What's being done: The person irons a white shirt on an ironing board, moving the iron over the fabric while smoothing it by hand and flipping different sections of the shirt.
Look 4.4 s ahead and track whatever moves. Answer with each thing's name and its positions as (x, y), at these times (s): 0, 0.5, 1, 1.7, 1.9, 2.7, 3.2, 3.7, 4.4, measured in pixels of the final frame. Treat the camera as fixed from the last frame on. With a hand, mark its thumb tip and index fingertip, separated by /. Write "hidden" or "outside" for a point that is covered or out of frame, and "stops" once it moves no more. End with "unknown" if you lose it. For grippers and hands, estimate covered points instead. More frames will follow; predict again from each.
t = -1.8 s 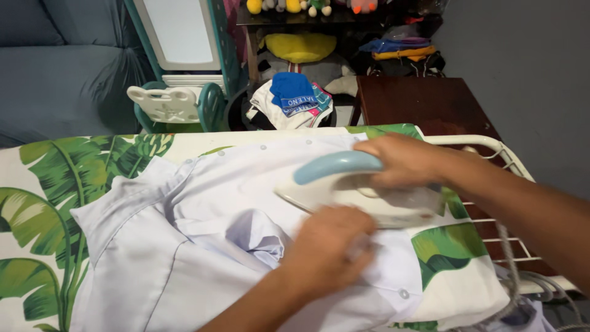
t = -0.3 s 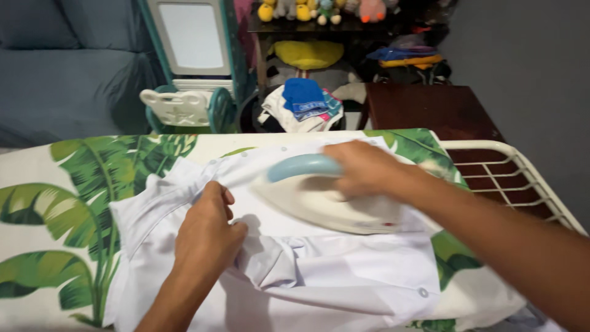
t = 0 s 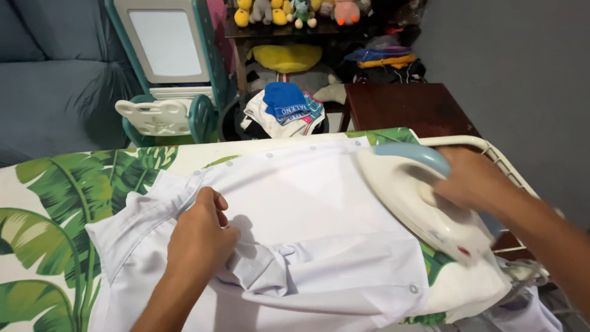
white and blue clothes iron: (426, 201) (429, 196) (431, 179) (442, 176) (442, 176) (442, 176) (442, 176) (442, 176) (414, 163)
white button-up shirt: (263, 235) (283, 234) (263, 232) (267, 236) (272, 213) (275, 227) (287, 223) (294, 217) (278, 232)
left hand: (229, 232)/(220, 210) (184, 214)/(156, 191) (147, 158)/(128, 162) (149, 157)/(166, 168) (152, 135)/(176, 141) (157, 173)/(166, 175) (355, 168)/(363, 162) (343, 137)/(350, 119) (245, 168)/(236, 159)
right hand: (437, 192)/(434, 174) (444, 199)/(442, 175) (425, 158)/(458, 144) (348, 155)/(351, 145) (375, 99)/(381, 92) (376, 225)/(393, 229) (408, 252)/(406, 255) (450, 210)/(448, 198) (413, 157)/(405, 136)

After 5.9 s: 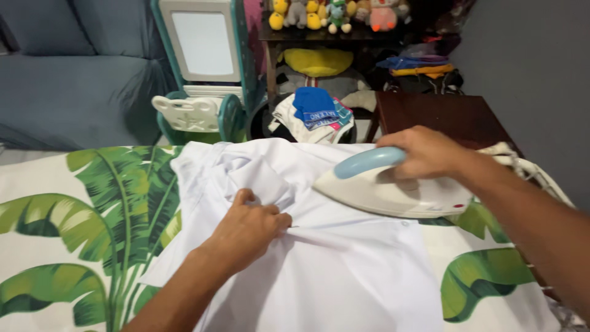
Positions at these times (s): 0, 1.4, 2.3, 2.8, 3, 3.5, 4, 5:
white and blue clothes iron: (395, 186) (382, 187) (436, 194) (469, 212) (476, 217) (504, 237) (525, 238) (473, 260)
white button-up shirt: (295, 240) (288, 243) (290, 248) (301, 235) (299, 226) (322, 219) (333, 222) (322, 218)
left hand: (279, 231)/(282, 229) (248, 177)/(254, 157) (337, 210)/(341, 184) (345, 181)/(351, 174) (360, 154)/(375, 151) (403, 222)/(408, 200) (414, 175)/(415, 159) (375, 133)/(385, 121)
right hand: (389, 178)/(380, 160) (380, 186)/(359, 168) (419, 185)/(418, 164) (465, 187)/(468, 170) (481, 196)/(483, 180) (518, 222)/(508, 205) (535, 224)/(531, 206) (491, 244)/(484, 224)

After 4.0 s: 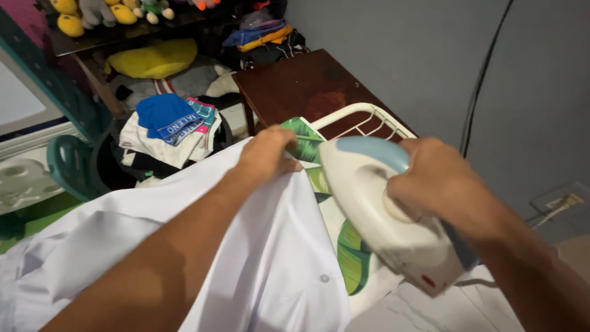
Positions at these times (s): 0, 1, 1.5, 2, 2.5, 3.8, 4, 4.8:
white and blue clothes iron: (392, 212) (357, 251) (347, 242) (352, 251) (388, 251) (264, 271) (203, 300) (234, 282)
white button-up shirt: (230, 254) (222, 250) (227, 251) (200, 253) (192, 266) (178, 293) (159, 312) (159, 295)
left hand: (296, 167)/(292, 150) (246, 134)/(251, 118) (275, 149)/(275, 142) (203, 162)/(195, 154) (168, 211)/(165, 191) outside outside outside
right hand: (398, 191)/(392, 170) (370, 225)/(362, 202) (360, 217)/(356, 194) (361, 227)/(349, 207) (395, 228)/(384, 204) (253, 266)/(244, 245) (186, 302)/(190, 271) (217, 286)/(220, 255)

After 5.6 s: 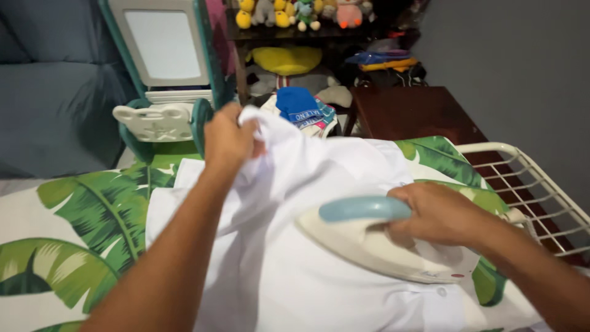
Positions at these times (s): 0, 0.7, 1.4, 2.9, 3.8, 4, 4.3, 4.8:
white and blue clothes iron: (387, 240) (378, 224) (326, 231) (276, 206) (279, 218) (244, 249) (241, 232) (196, 280)
white button-up shirt: (286, 235) (284, 238) (277, 250) (272, 253) (258, 271) (274, 278) (270, 268) (272, 272)
left hand: (257, 125)/(250, 126) (138, 198)/(144, 205) (199, 152)/(221, 158) (165, 203)/(174, 213) (127, 270)/(157, 278) (124, 268)/(136, 268) (106, 284)/(108, 284) (106, 290)/(108, 289)
right hand: (378, 243)/(386, 231) (386, 212)/(389, 203) (330, 223)/(331, 213) (273, 186)/(286, 176) (282, 206)/(278, 194) (257, 240)/(253, 224) (245, 231)/(245, 210) (217, 255)/(204, 249)

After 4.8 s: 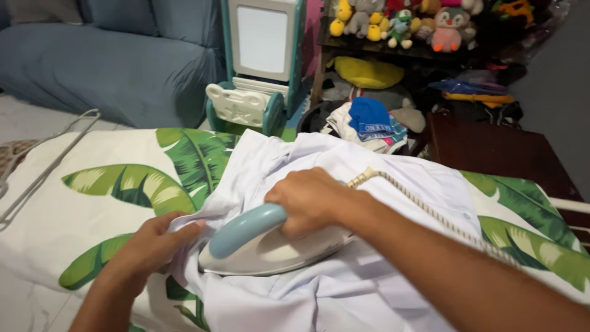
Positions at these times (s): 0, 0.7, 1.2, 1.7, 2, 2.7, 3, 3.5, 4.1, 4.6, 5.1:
white and blue clothes iron: (272, 242) (296, 240) (381, 221) (318, 210) (321, 220) (354, 232) (336, 226) (360, 224) (325, 250) (352, 228) (357, 226)
white button-up shirt: (336, 258) (342, 236) (337, 242) (332, 234) (345, 236) (339, 249) (335, 261) (328, 260) (333, 280) (328, 270) (330, 258)
left hand: (201, 227)/(198, 229) (224, 184)/(206, 208) (289, 150)/(277, 161) (270, 151)/(259, 155) (270, 150)/(266, 150) (256, 174)/(247, 174) (233, 182)/(222, 171) (297, 247)/(274, 205) (194, 221)/(172, 202) (199, 211)/(190, 193) (257, 201)/(254, 183)
right hand: (294, 227)/(283, 219) (304, 236)/(304, 224) (360, 194)/(380, 210) (298, 169)/(319, 198) (296, 179)/(319, 204) (340, 215)/(344, 218) (319, 228)/(330, 211) (336, 208)/(350, 202) (314, 252)/(318, 237) (339, 216)/(350, 203) (353, 210)/(357, 200)

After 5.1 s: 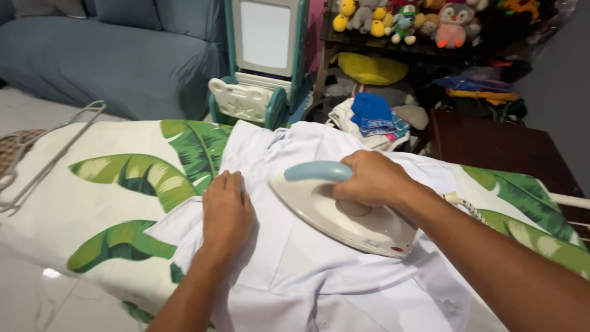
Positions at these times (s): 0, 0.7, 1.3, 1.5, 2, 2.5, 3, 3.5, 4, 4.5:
white and blue clothes iron: (343, 209) (385, 210) (555, 244) (547, 245) (555, 255) (538, 288) (498, 261) (512, 256) (496, 251) (460, 240)
white button-up shirt: (313, 249) (313, 249) (317, 223) (322, 225) (329, 221) (348, 227) (341, 223) (323, 218) (329, 226) (335, 228)
left hand: (246, 191)/(242, 174) (302, 205)/(289, 175) (454, 331)/outside (478, 329)/(489, 331) (443, 200)/(444, 200) (424, 169)/(430, 171) (441, 168)/(461, 161) (270, 165)/(271, 149) (248, 180)/(218, 172) (242, 184)/(213, 178)
right hand: (338, 194)/(342, 185) (379, 184)/(390, 189) (560, 222)/(560, 220) (553, 220)/(550, 217) (557, 229)/(552, 224) (538, 278)/(524, 260) (513, 264)/(499, 245) (521, 243)/(519, 223) (500, 239)/(503, 228) (470, 231)/(466, 222)

